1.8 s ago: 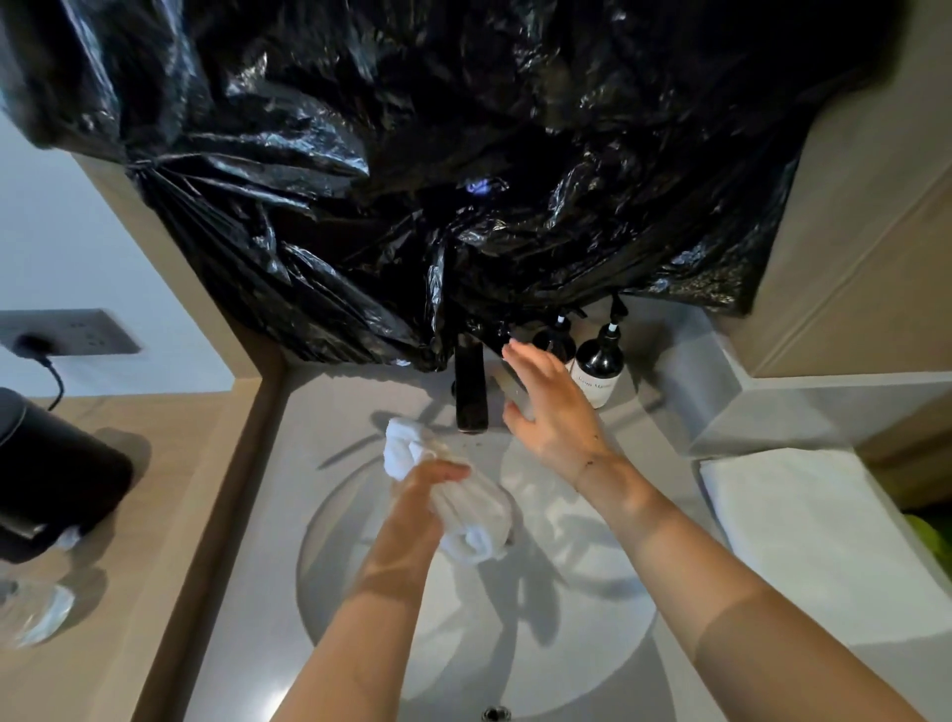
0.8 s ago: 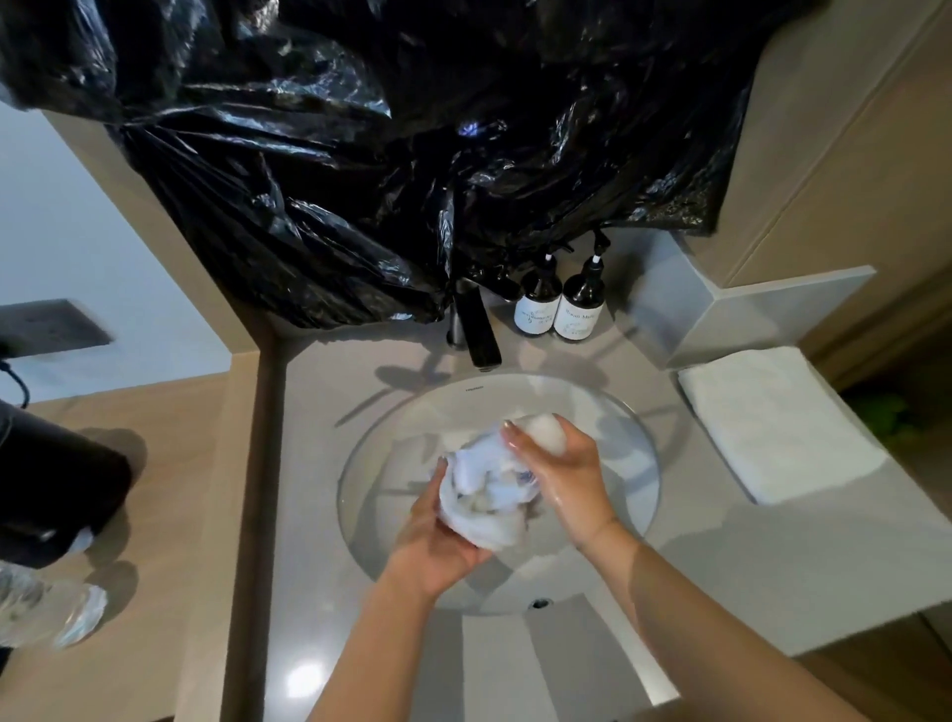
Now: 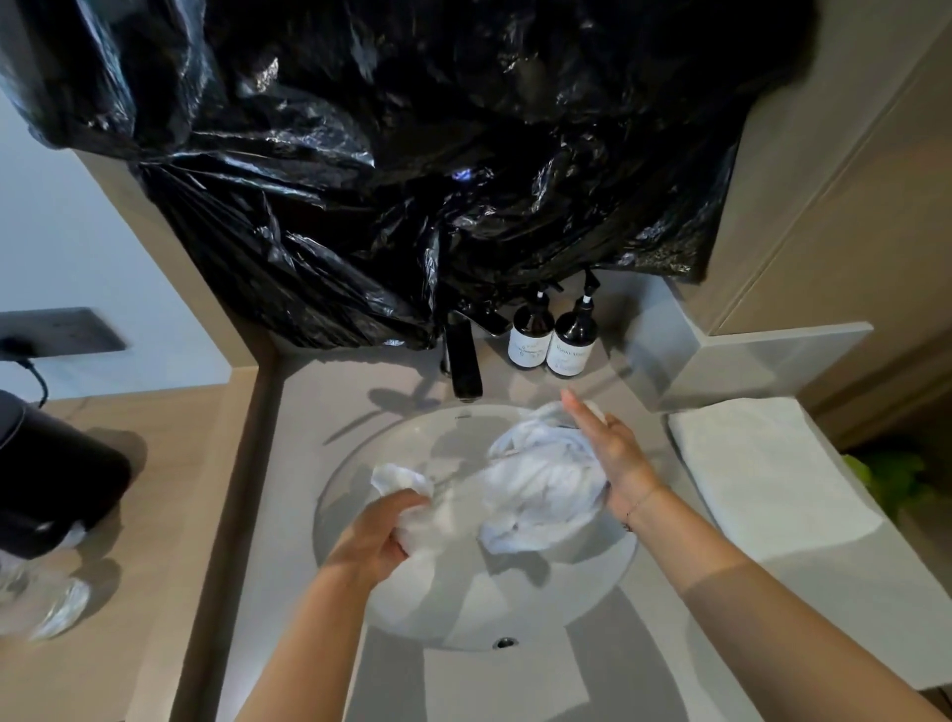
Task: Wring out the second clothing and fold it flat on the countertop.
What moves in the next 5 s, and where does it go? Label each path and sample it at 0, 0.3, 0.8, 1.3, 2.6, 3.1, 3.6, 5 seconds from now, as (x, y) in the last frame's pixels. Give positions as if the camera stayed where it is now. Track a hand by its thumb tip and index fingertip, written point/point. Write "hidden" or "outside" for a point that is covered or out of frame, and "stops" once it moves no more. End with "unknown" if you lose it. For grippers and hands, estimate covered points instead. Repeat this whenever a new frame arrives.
white wet cloth: (513, 487) (499, 504) (528, 460) (520, 435) (491, 434) (481, 493) (516, 486) (481, 503)
left hand: (430, 496)/(436, 491) (409, 479)/(417, 480) (428, 516)/(414, 533) (533, 495)/(514, 484) (452, 405)/(449, 394) (442, 580)/(430, 507) (470, 489)/(454, 470) (468, 572)/(496, 497)
right hand: (554, 394)/(551, 415) (540, 452)/(556, 450) (551, 411)/(553, 410) (577, 352)/(560, 353) (520, 491)/(514, 456) (507, 474)/(524, 458) (543, 514)/(529, 499) (489, 509)/(480, 485)

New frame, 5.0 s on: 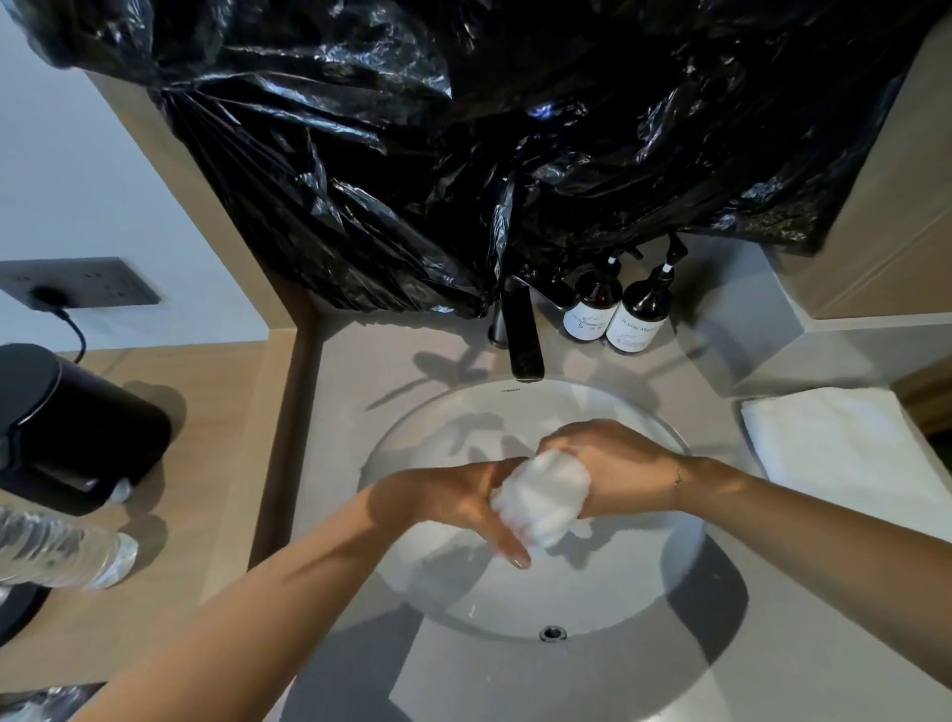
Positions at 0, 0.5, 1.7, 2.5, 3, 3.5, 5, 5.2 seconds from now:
white wet cloth: (540, 497) (545, 524) (535, 508) (534, 522) (532, 542) (573, 461) (549, 470) (540, 478)
left hand: (528, 574)/(554, 489) (475, 464)/(488, 450) (523, 553)/(550, 488) (491, 455)/(499, 459) (484, 466)/(506, 465) (476, 486)/(468, 500) (527, 451)/(527, 431) (516, 445)/(512, 418)
right hand: (551, 505)/(539, 477) (531, 511)/(520, 515) (568, 503)/(565, 485) (509, 509)/(517, 503) (512, 532)/(502, 527) (542, 487)/(546, 485) (577, 508)/(567, 491) (560, 529)/(543, 523)

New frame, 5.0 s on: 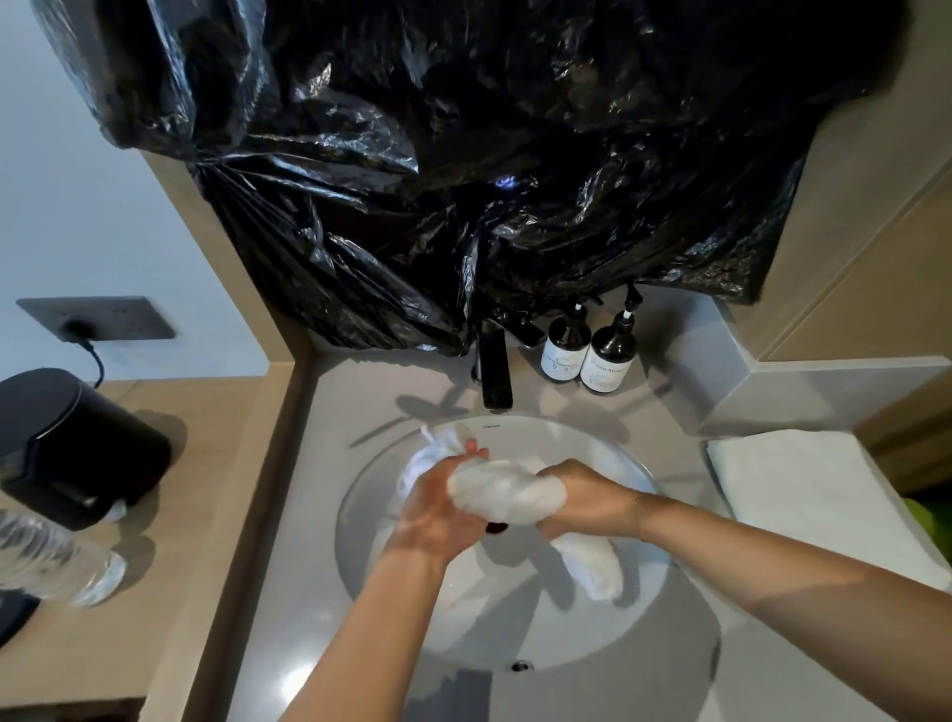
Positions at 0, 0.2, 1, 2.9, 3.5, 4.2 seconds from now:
white wet cloth: (513, 494) (505, 501) (508, 543) (523, 530) (517, 525) (519, 572)
left hand: (493, 474)/(492, 456) (485, 471)/(480, 444) (488, 492)/(481, 478) (455, 460)/(468, 454) (491, 413)/(493, 393) (476, 486)/(454, 473)
right hand: (540, 533)/(532, 516) (521, 551)/(508, 546) (500, 586)/(483, 580) (513, 540)/(489, 523) (491, 510)/(504, 494) (484, 564)/(478, 559)

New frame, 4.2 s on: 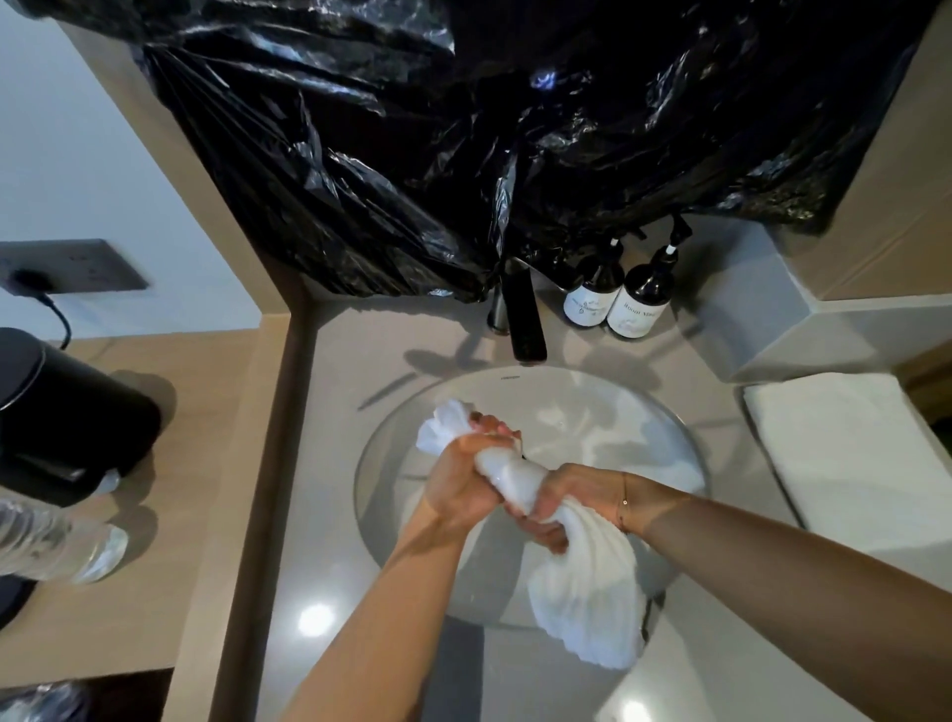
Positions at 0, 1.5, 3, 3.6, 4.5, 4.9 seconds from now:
white wet cloth: (562, 536) (556, 565) (633, 513) (763, 432) (893, 371) (866, 411)
left hand: (508, 446)/(483, 432) (477, 436)/(481, 451) (683, 430)/(655, 472) (809, 270)/(784, 366) outside (925, 206)/(910, 330)
right hand: (527, 531)/(516, 523) (508, 458)/(515, 468) (704, 380)/(682, 381) (860, 305)/(816, 367) outside outside

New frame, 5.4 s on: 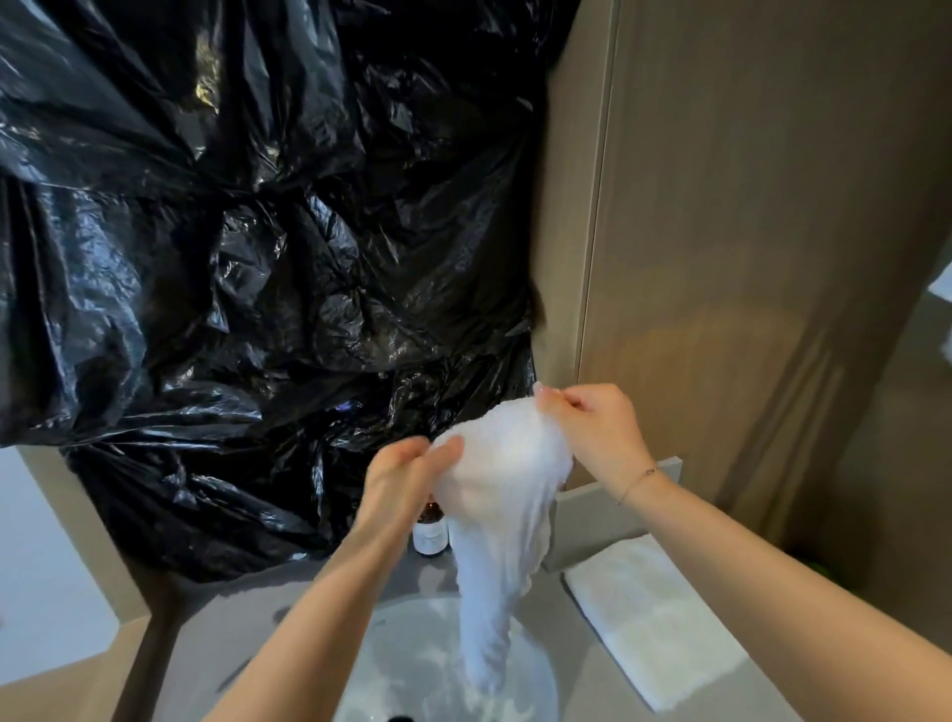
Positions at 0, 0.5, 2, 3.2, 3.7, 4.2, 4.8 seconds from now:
white wet cloth: (497, 514) (492, 589) (460, 543) (419, 585) (396, 609) (423, 617) (490, 527)
left hand: (466, 437)/(439, 475) (463, 474)/(500, 512) (316, 410)/(390, 413) (194, 421)/(213, 395) (197, 426)/(210, 358) (213, 458)/(220, 445) (284, 376)/(284, 364)
right hand: (535, 384)/(585, 427) (533, 377)/(537, 406) (518, 479)/(474, 511) (596, 401)/(564, 380) (607, 526)/(558, 473) (602, 372)/(577, 370) (748, 328)/(744, 316)

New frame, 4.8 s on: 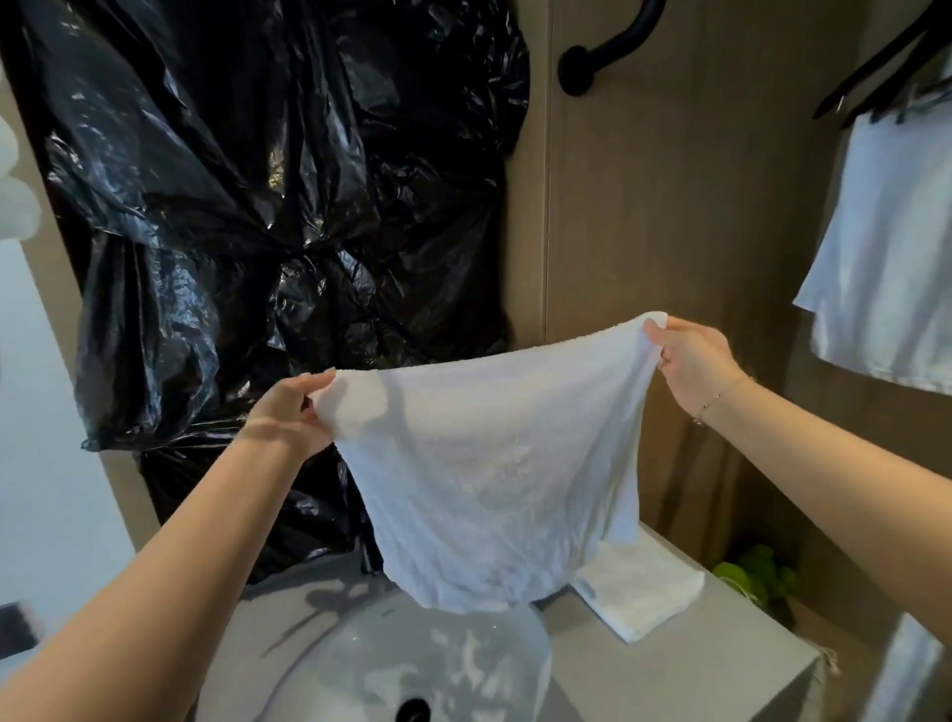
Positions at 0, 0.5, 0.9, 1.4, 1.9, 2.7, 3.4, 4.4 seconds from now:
white wet cloth: (491, 469) (581, 457) (584, 400) (672, 532) (627, 632) (657, 589) (672, 600) (669, 567)
left hand: (339, 374)/(333, 369) (441, 349)/(433, 334) (457, 325)/(456, 334) (529, 524)/(537, 527) (497, 619)/(498, 639) (606, 527)/(586, 530) (658, 565)/(642, 564) (624, 563)/(623, 577)
right hand: (643, 321)/(643, 316) (731, 323)/(721, 323) (708, 288)/(699, 286) (758, 440)/(745, 434) (655, 520)/(661, 531) (704, 586)/(683, 576) (721, 579)/(712, 571) (686, 541)/(692, 537)

